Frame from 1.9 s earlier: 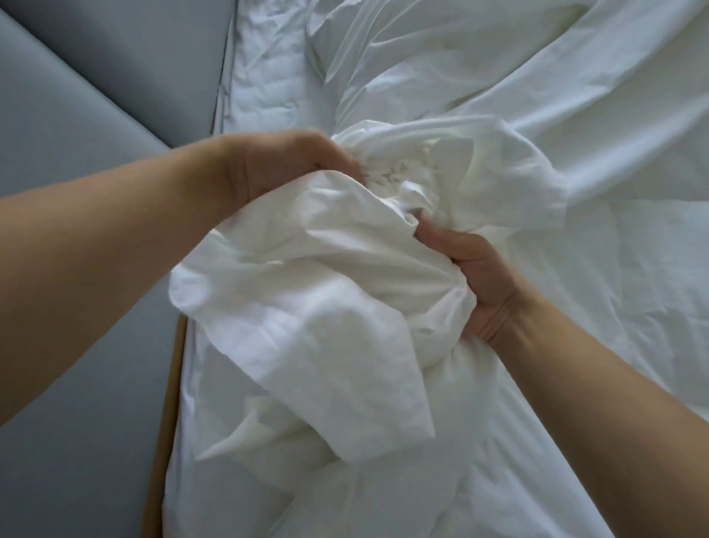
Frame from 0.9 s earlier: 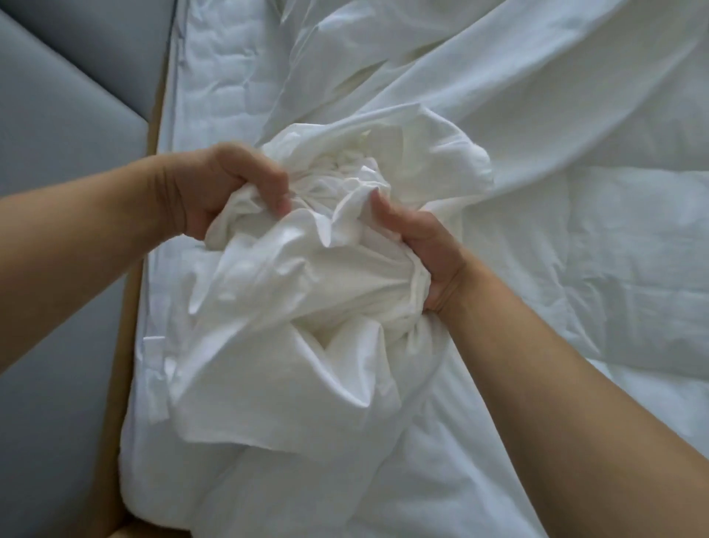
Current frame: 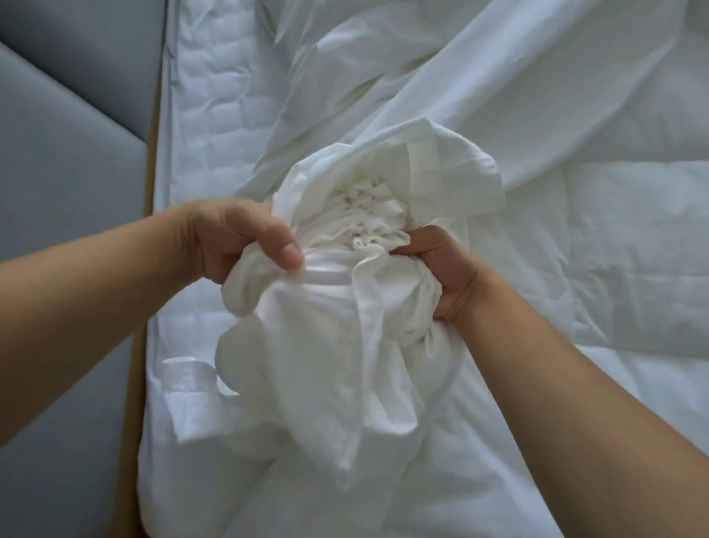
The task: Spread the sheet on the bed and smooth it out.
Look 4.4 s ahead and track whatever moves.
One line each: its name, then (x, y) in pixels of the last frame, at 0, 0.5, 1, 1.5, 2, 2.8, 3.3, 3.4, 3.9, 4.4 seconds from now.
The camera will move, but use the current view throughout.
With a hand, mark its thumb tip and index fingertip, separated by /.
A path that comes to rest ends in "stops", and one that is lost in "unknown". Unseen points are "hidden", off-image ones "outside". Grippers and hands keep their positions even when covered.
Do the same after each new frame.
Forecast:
white sheet (duvet cover): (371, 200) (342, 199) (344, 193) (353, 202) (365, 195) (359, 210) (368, 194) (368, 188) (365, 189) (364, 196)
white quilted duvet: (471, 410) (413, 409) (433, 406) (448, 401) (462, 405) (455, 407) (452, 400) (453, 396) (442, 386) (444, 401)
left hand: (304, 267)/(347, 279) (310, 235)/(338, 247) (254, 275)/(310, 278) (284, 255)/(328, 247) (305, 258)/(353, 267) (295, 247)/(340, 235) (306, 256)/(350, 248) (309, 231)/(343, 226) (325, 207)/(351, 209) (315, 253)/(353, 255)
right hand: (375, 252)/(352, 243) (361, 242)/(335, 235) (365, 238)/(333, 233) (361, 255)/(323, 238) (346, 226)/(325, 227) (349, 279)/(324, 249) (358, 231)/(330, 219) (354, 225)/(326, 210) (355, 240)/(333, 220) (362, 221)/(336, 213)

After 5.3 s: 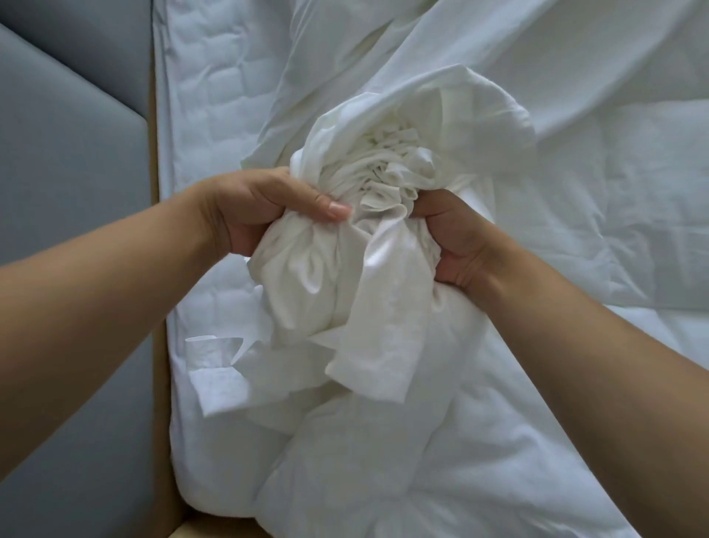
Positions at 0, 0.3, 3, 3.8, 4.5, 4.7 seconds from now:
white sheet (duvet cover): (388, 172) (382, 169) (365, 178) (371, 166) (392, 177) (397, 173)
white quilted duvet: (493, 388) (493, 397) (488, 360) (477, 373) (504, 389) (511, 393)
left hand: (343, 232)/(374, 214) (310, 211)/(354, 207) (307, 218)/(340, 219) (348, 161)/(378, 158) (293, 252)/(349, 255) (320, 224)/(365, 204)
right hand: (378, 203)/(363, 198) (375, 206)/(342, 203) (385, 253)/(345, 239) (378, 218)/(320, 203) (400, 198)/(395, 196) (406, 201)/(378, 202)

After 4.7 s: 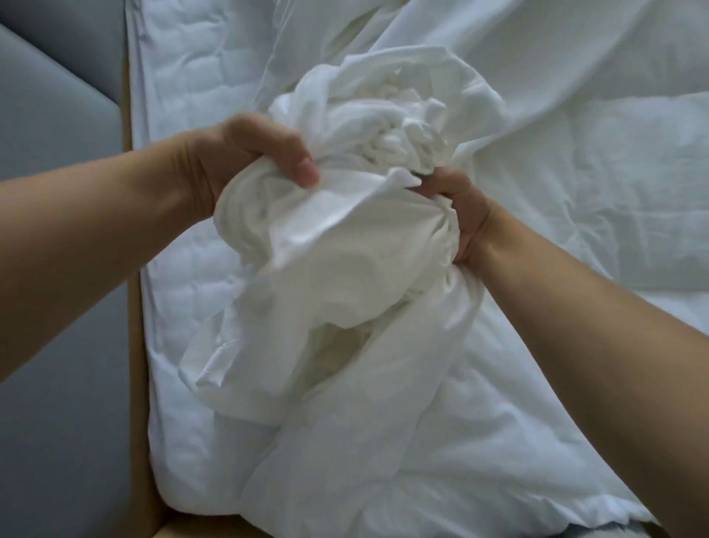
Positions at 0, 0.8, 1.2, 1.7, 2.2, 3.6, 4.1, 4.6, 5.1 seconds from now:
white sheet (duvet cover): (382, 150) (367, 151) (373, 149) (376, 144) (376, 142) hidden hidden (382, 147) (393, 118)
white quilted duvet: (493, 361) (478, 359) (485, 359) (479, 349) (486, 345) hidden hidden (491, 351) (523, 329)
left hand: (308, 198)/(352, 180) (322, 194)/(342, 209) (330, 222)/(363, 209) (340, 183)/(361, 167) (320, 184)/(347, 191) unknown
right hand: (391, 180)/(363, 181) (391, 193)/(358, 179) (381, 186)/(364, 179) (365, 226)/(326, 207) (382, 190)/(343, 185) unknown

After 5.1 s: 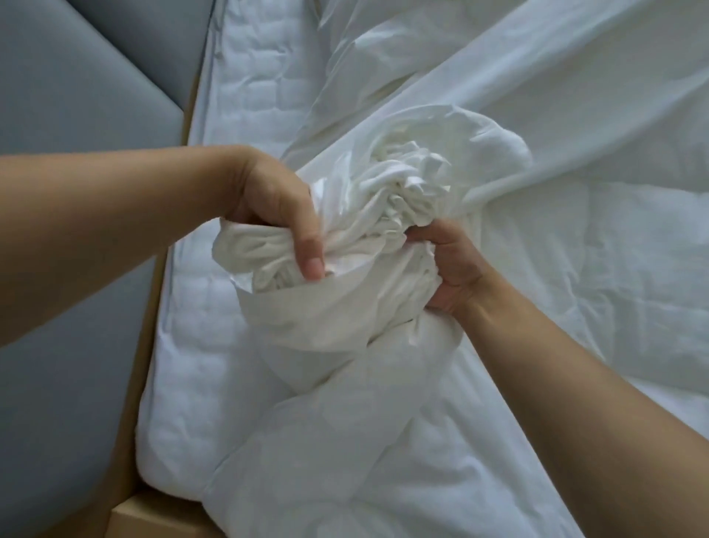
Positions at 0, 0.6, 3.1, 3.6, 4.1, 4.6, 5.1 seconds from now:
white sheet (duvet cover): (399, 183) (418, 181) hidden (402, 208) (407, 200) (412, 191) (415, 195)
white quilted duvet: (482, 394) (487, 397) hidden (492, 392) (489, 392) (485, 391) (496, 392)
left hand: (290, 278)/(324, 287) (381, 222)/(405, 196) unknown
right hand: (394, 234)/(364, 221) (414, 226)/(352, 214) unknown

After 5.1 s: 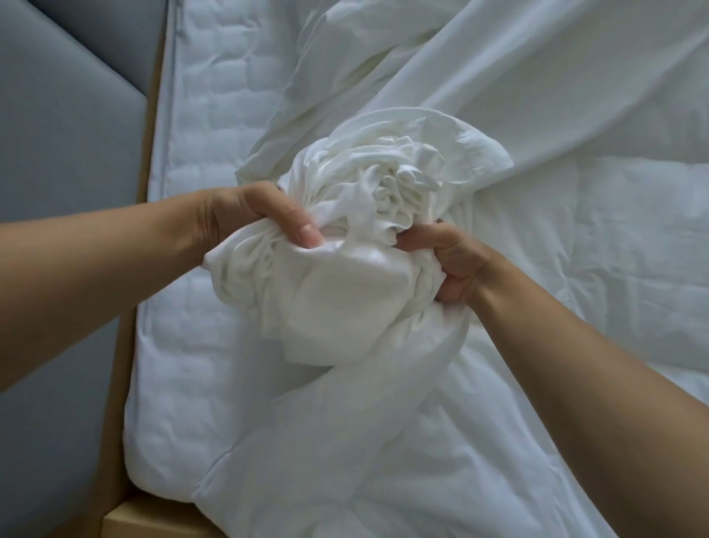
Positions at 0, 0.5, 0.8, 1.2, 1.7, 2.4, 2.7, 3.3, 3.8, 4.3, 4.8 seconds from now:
white sheet (duvet cover): (393, 177) (381, 179) (384, 182) (390, 189) (387, 176) (351, 137) (313, 138) (290, 186) (294, 185) (269, 198) (274, 202)
white quilted duvet: (487, 383) (481, 385) (499, 383) (506, 406) (505, 415) (505, 382) (505, 382) (464, 375) (481, 383) (433, 376) (438, 371)
left hand: (314, 246)/(350, 256) (321, 238)/(339, 229) (310, 232)/(332, 240) (309, 276)/(328, 236) (303, 265)/(279, 191) (283, 339)/(283, 321) (217, 338)/(209, 311) (173, 349)/(154, 319) (170, 355)/(135, 318) (154, 346)/(102, 328) (157, 357)/(116, 329)
right hand: (387, 252)/(354, 232) (380, 274)/(334, 245) (391, 286)/(363, 258) (377, 298)/(356, 265) (370, 273)/(345, 256) (293, 389)/(278, 366) (232, 403)/(197, 369) (229, 522)/(245, 425) (242, 367)/(271, 360) (185, 465)/(181, 365) (187, 488)/(193, 478)

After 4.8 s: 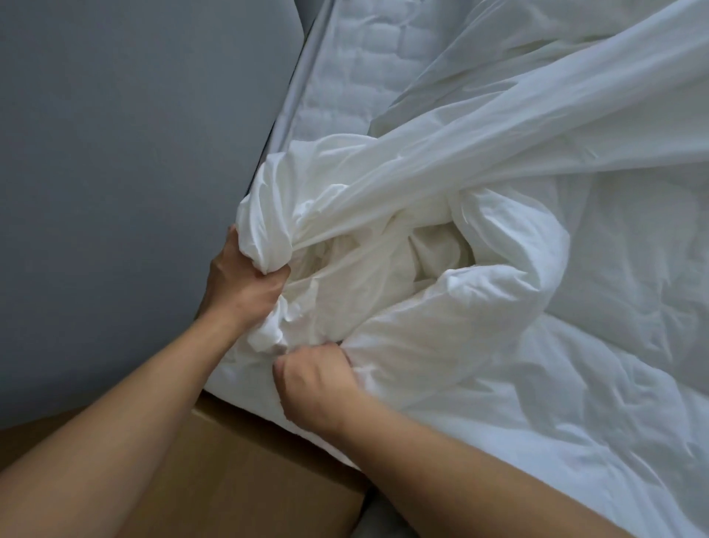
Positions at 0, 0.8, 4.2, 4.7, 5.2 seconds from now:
white sheet (duvet cover): (432, 155) (421, 160) hidden hidden (663, 61)
white quilted duvet: (543, 344) (566, 322) hidden (617, 328) (617, 328)
left hand: (288, 262)/(254, 229) (302, 269)/(289, 242) unknown
right hand: (285, 382)/(289, 376) (330, 298)/(337, 296) unknown

